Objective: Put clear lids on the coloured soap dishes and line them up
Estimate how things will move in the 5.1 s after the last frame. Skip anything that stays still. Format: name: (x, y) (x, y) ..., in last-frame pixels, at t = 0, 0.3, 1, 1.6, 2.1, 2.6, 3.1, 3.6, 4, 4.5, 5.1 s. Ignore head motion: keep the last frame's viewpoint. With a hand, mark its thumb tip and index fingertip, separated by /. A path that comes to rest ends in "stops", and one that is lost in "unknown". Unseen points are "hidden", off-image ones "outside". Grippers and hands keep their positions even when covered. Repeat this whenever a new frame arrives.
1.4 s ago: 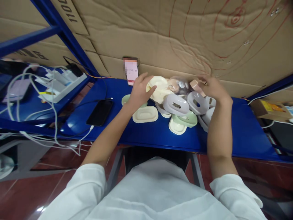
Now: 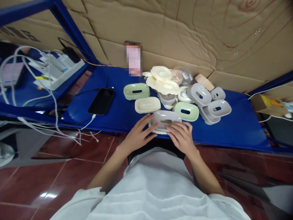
clear lid: (184, 76) (184, 76) (184, 76) (184, 76) (185, 74) (186, 73) (185, 84) (163, 122) stops
left hand: (154, 134)/(160, 124) (154, 133)/(157, 129) (157, 135)/(158, 129) (156, 135)/(158, 131) (155, 135)/(158, 128) (156, 135)/(159, 129) (156, 134)/(159, 124) (156, 134)/(161, 121) (158, 132)/(161, 118) (155, 128)/(157, 114) (157, 132)/(159, 118)
right hand: (170, 133)/(166, 128) (166, 135)/(162, 129) (168, 137)/(165, 127) (170, 134)/(166, 126) (185, 85)/(188, 63) (184, 79)/(186, 64) (178, 92)/(171, 86) (166, 138)/(160, 128) (175, 130)/(172, 120) (171, 129)/(169, 118) (168, 133)/(167, 120)

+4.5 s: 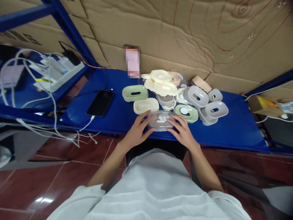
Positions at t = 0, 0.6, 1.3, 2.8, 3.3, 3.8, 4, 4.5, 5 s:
lilac soap dish: (161, 122) (161, 123) (162, 123) (222, 116) (233, 122) stops
clear lid: (162, 119) (161, 121) (163, 121) (223, 113) (234, 120) stops
cream soap dish base: (146, 106) (146, 106) (146, 106) (146, 106) (146, 106) (149, 110) (153, 117) (157, 120) hidden
green soap dish: (186, 113) (186, 113) (186, 113) (186, 113) (186, 113) (186, 113) (187, 112) (178, 114) (159, 119)
left hand: (153, 130)/(155, 115) (155, 133)/(157, 120) (156, 132)/(157, 118) (155, 131)/(157, 117) (154, 128)/(157, 123) (148, 122)/(150, 116) (149, 124)/(151, 123) (151, 129)/(155, 125) (153, 129)/(155, 122)
right hand: (169, 130)/(167, 119) (166, 134)/(165, 121) (170, 131)/(168, 121) (212, 129)/(235, 117) (219, 126)/(242, 122) (189, 130)/(187, 125) (184, 127)/(183, 119) (177, 123)/(175, 118) (160, 130)/(155, 122)

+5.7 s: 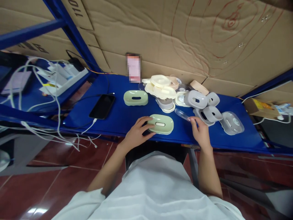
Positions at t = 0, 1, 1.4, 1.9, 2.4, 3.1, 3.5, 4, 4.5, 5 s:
green soap dish: (160, 124) (162, 124) (161, 124) (161, 121) (162, 123) (175, 117) (249, 113) (242, 119) stops
clear lid: (183, 115) (180, 118) (162, 122) (162, 116) (163, 121) (177, 116) (250, 111) (244, 117) stops
green soap dish: (136, 98) (136, 98) (136, 98) (136, 98) (136, 98) (136, 98) (136, 98) (136, 98) (143, 112) (153, 119)
left hand: (154, 132)/(155, 127) (154, 132)/(155, 124) (154, 132)/(155, 120) (154, 131)/(154, 120) (155, 131)/(155, 121) (155, 129)/(153, 113) (154, 127)/(156, 122) (149, 119)/(150, 111) (140, 120)/(143, 117) (149, 127)/(152, 124)
right hand: (191, 119)/(187, 120) (184, 126)/(182, 116) (165, 134)/(162, 123) (167, 132)/(164, 119) (168, 134)/(165, 123) (179, 128)/(184, 115) (243, 114)/(258, 112) (246, 120)/(256, 118) (170, 118)/(167, 111) (168, 109)/(167, 106)

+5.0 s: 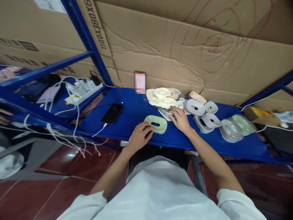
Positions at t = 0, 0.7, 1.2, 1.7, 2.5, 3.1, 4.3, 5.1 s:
green soap dish: (156, 124) (157, 129) (155, 131) (160, 131) (146, 118) (143, 117) stops
lilac soap dish: (168, 114) (160, 122) (158, 125) (170, 120) (180, 118) (182, 119) (166, 127) (166, 128)
cream soap dish base: (168, 118) (168, 118) (168, 118) (168, 118) (168, 118) (176, 124) hidden hidden
left hand: (152, 131)/(154, 129) (152, 133)/(152, 122) (152, 134)/(151, 127) (153, 135)/(156, 125) (145, 128)/(149, 124) (167, 130)/(172, 123) (159, 136)/(163, 132) (159, 136)/(163, 132)
right hand: (170, 115)/(169, 113) (169, 132)/(164, 127) (161, 137)/(158, 131) (172, 130)/(171, 126) (182, 125)/(182, 121) (185, 128)/(185, 125) (167, 115)/(165, 111) (174, 119)/(175, 117)

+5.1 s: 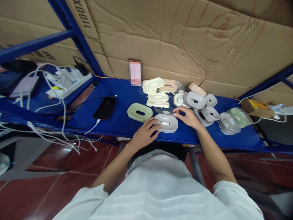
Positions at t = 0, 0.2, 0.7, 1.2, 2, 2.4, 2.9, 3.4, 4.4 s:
green soap dish: (140, 112) (140, 112) (140, 112) (140, 112) (140, 112) (140, 112) (140, 112) (136, 110) (134, 109)
lilac soap dish: (165, 123) (165, 123) (167, 126) (164, 124) (164, 125) (218, 121) (244, 133) (238, 131) (236, 131)
clear lid: (166, 111) (175, 112) (172, 117) (165, 122) (165, 122) (218, 118) (245, 131) (239, 129) (237, 129)
lilac soap dish: (211, 114) (211, 114) (211, 114) (211, 114) (211, 114) (211, 114) (211, 114) (211, 114) (197, 113)
left hand: (158, 132)/(162, 127) (159, 132)/(161, 127) (160, 133)/(163, 120) (160, 133)/(163, 122) (159, 132)/(162, 123) (158, 130)/(160, 121) (152, 126)/(154, 121) (142, 120)/(141, 116) (164, 124)/(163, 112)
right hand: (174, 114)/(174, 111) (184, 109)/(183, 113) (185, 106)/(183, 111) (169, 136)/(166, 121) (167, 135)/(164, 123) (208, 131)/(226, 122) (234, 133)/(248, 132) (223, 128)/(230, 121) (192, 130)/(187, 121)

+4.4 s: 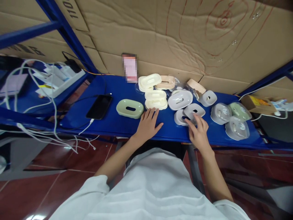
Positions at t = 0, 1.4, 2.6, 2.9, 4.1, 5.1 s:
lilac soap dish: (195, 111) (160, 124) (158, 123) (159, 123) hidden (221, 97)
clear lid: hidden hidden (159, 121) (159, 121) hidden (222, 95)
lilac soap dish: (180, 100) (166, 103) (155, 105) (155, 105) (155, 105) (151, 106)
left hand: (161, 122)/(160, 110) (157, 132)/(159, 127) (155, 130)/(155, 121) (155, 131)/(154, 123) (154, 130)/(157, 125) (154, 123)/(159, 116)
right hand: (191, 128)/(185, 120) (180, 107)/(181, 98) (164, 133)/(162, 121) (165, 134)/(161, 123) unknown

